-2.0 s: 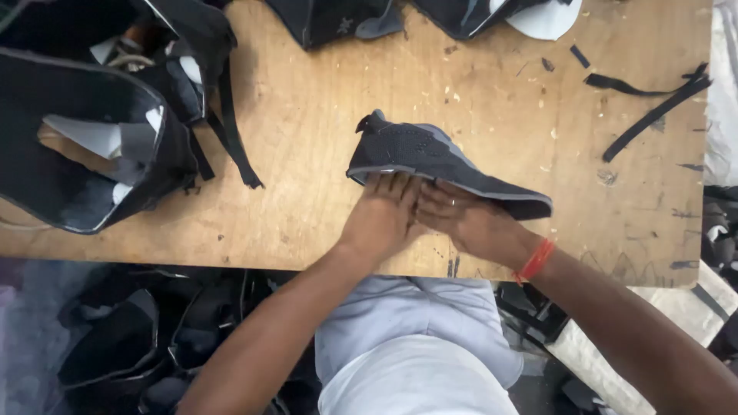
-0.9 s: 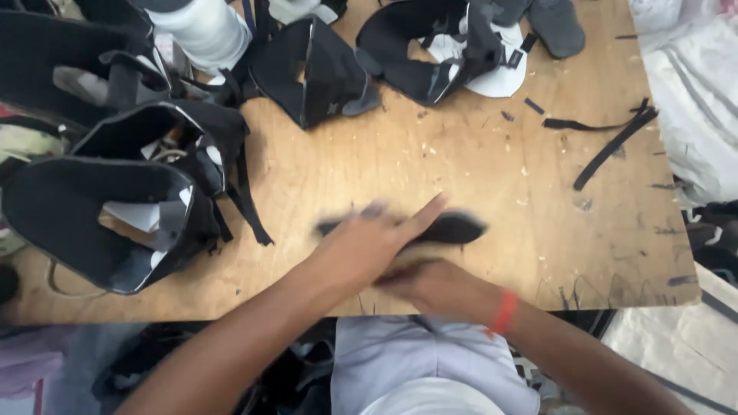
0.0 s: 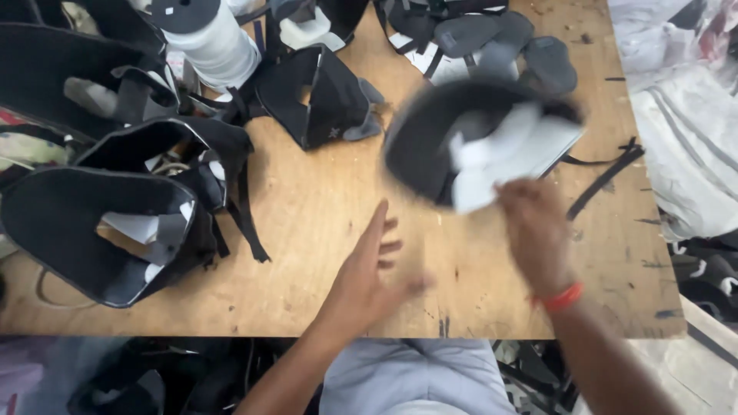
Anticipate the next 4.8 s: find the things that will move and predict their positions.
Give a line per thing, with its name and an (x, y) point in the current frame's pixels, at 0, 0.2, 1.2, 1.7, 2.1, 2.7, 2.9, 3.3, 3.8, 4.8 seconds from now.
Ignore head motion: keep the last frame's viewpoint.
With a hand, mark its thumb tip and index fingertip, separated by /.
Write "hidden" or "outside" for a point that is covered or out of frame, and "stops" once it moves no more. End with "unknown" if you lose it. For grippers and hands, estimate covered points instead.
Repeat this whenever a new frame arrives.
black and grey shoe upper: (479, 141) (439, 205) (398, 214) (373, 208) (395, 190) (398, 185) (397, 181) (376, 165) (395, 176) (406, 196)
left hand: (432, 283)/(392, 212) (400, 242)/(393, 213) (430, 302)/(421, 308) (388, 234)/(381, 205) (386, 240)/(380, 216) (399, 238)/(389, 211) (404, 229)/(396, 202) (402, 229)/(387, 202) (406, 235)/(395, 219) (408, 246)/(402, 226)
right hand: (498, 202)/(497, 194) (469, 255)/(481, 232) (427, 220)/(442, 227) (370, 268)/(355, 248) (417, 213)/(408, 195) (407, 211)/(410, 197) (404, 200)/(408, 197) (392, 211)/(394, 204) (408, 218)/(413, 216) (406, 238)/(404, 224)

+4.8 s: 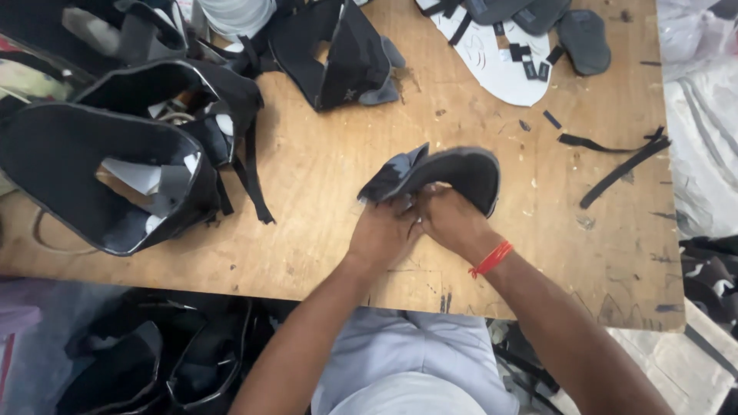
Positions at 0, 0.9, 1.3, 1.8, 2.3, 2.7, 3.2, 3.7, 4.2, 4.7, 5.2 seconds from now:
black and grey shoe upper: (429, 175) (401, 194) (396, 176) (412, 173) (412, 207) (419, 193) (426, 196) (362, 198) (369, 217) (385, 200) (383, 194)
left hand: (423, 227)/(418, 205) (374, 253)/(383, 240) (392, 218)/(397, 195) (396, 211)/(404, 188) (413, 228)/(408, 197) (392, 251)/(407, 224) (420, 268)/(421, 267) (356, 220)/(371, 191) (376, 227)/(389, 191) (401, 202)/(409, 184) (404, 211)/(403, 207)
right hand: (420, 218)/(419, 203) (421, 227)/(407, 197) (419, 225)/(410, 197) (424, 216)/(416, 190) (433, 228)/(423, 209) (438, 212)/(423, 201) (420, 206)/(407, 187) (390, 225)/(392, 205) (406, 218)/(394, 193) (433, 219)/(420, 205) (425, 225)/(417, 213)

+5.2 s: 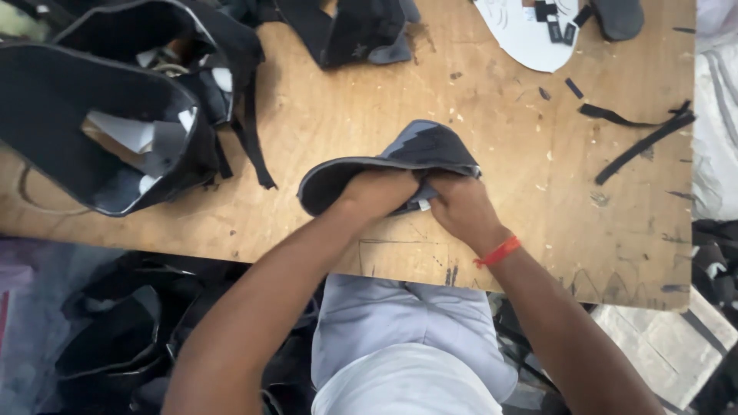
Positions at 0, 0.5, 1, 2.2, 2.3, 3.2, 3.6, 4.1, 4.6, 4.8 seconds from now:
black and grey shoe upper: (392, 164) (388, 163) (386, 178) (383, 184) (377, 182) (403, 154) (414, 167) (432, 156) (445, 165) (443, 165)
left hand: (413, 183)/(412, 179) (413, 165)/(416, 151) (411, 199)/(421, 167) (401, 235)/(401, 214) (407, 231)/(408, 205) (349, 158)/(356, 146) (381, 182)/(382, 148) (394, 176)/(404, 151) (406, 194)/(407, 179) (409, 192)/(411, 178)
right hand: (435, 199)/(427, 185) (431, 190)/(428, 176) (415, 220)/(418, 201) (411, 220)/(399, 197) (413, 212)/(407, 189) (404, 194)/(396, 172) (417, 189)/(401, 168) (410, 175)/(410, 153) (429, 173)/(425, 153) (432, 159)/(432, 141)

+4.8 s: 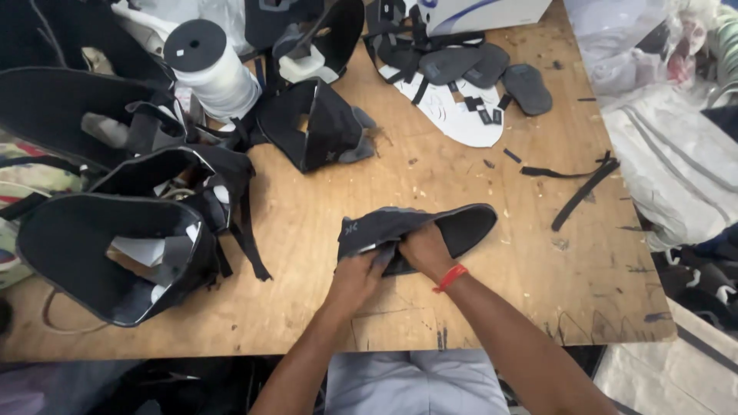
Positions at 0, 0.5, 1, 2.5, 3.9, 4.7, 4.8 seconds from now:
black and grey shoe upper: (314, 124) (314, 124) (314, 124) (314, 124) (314, 124) (392, 276) (376, 302)
left hand: (385, 261)/(384, 249) (386, 262)/(391, 240) (404, 288)/(391, 252) outside (288, 286)/(276, 254) (413, 291)/(424, 271) (404, 300)/(413, 280)
right hand: (401, 230)/(397, 215) (405, 240)/(398, 229) (414, 261)/(403, 248) (378, 278)/(373, 248) (474, 277)/(468, 270) (527, 254)/(508, 233) (503, 273)/(479, 247)

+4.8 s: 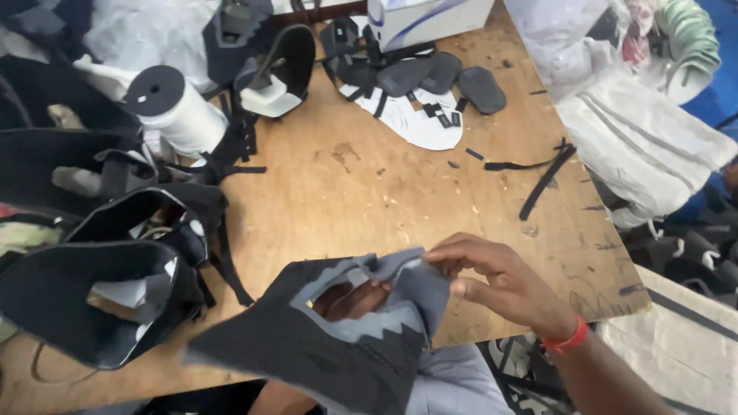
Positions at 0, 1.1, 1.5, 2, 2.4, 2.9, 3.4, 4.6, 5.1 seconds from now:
black and grey shoe upper: (334, 329) (253, 290) (54, 110) (132, 151) stops
black and grey shoe upper: (277, 74) (277, 74) (277, 74) (277, 74) (272, 84) (417, 325) (389, 275) (381, 222) (366, 232)
left hand: (368, 322)/(374, 300) (311, 372)/(322, 336) (96, 172)/(104, 169) (248, 98)/(213, 47) (275, 115)/(265, 85) (349, 352)/(370, 315) (302, 186)/(291, 179) (371, 270)/(366, 275) (373, 259)/(362, 236)
right hand: (451, 286)/(428, 262) (439, 281)/(433, 291) (445, 303)/(447, 303) (462, 284)/(464, 290) unknown

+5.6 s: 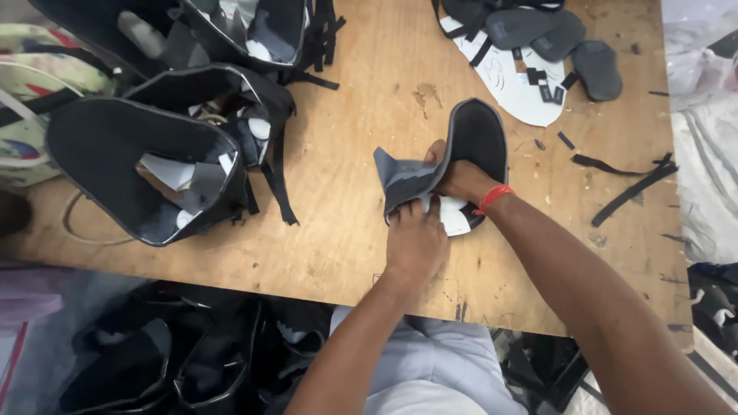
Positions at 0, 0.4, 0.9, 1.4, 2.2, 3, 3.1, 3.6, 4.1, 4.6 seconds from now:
black and grey shoe upper: (444, 167) (440, 192) (448, 204) (463, 199) (426, 202) (444, 217) (452, 230) (449, 208) (475, 202) (403, 190)
left hand: (441, 225)/(432, 197) (451, 224)/(443, 198) (450, 232)/(452, 197) (457, 223)/(460, 219) (427, 244)/(425, 216) (433, 220)/(439, 199) (434, 231)/(440, 208) (419, 260)/(426, 249) (471, 253)/(475, 250) (411, 208)/(412, 199)
right hand: (428, 180)/(430, 171) (441, 216)/(436, 210) (441, 221)/(440, 191) (449, 234)/(440, 213) (447, 232)/(433, 213) (465, 229)/(449, 208) (466, 231)/(445, 208) (459, 227)/(454, 214) (432, 231)/(432, 193) (436, 211)/(432, 202)

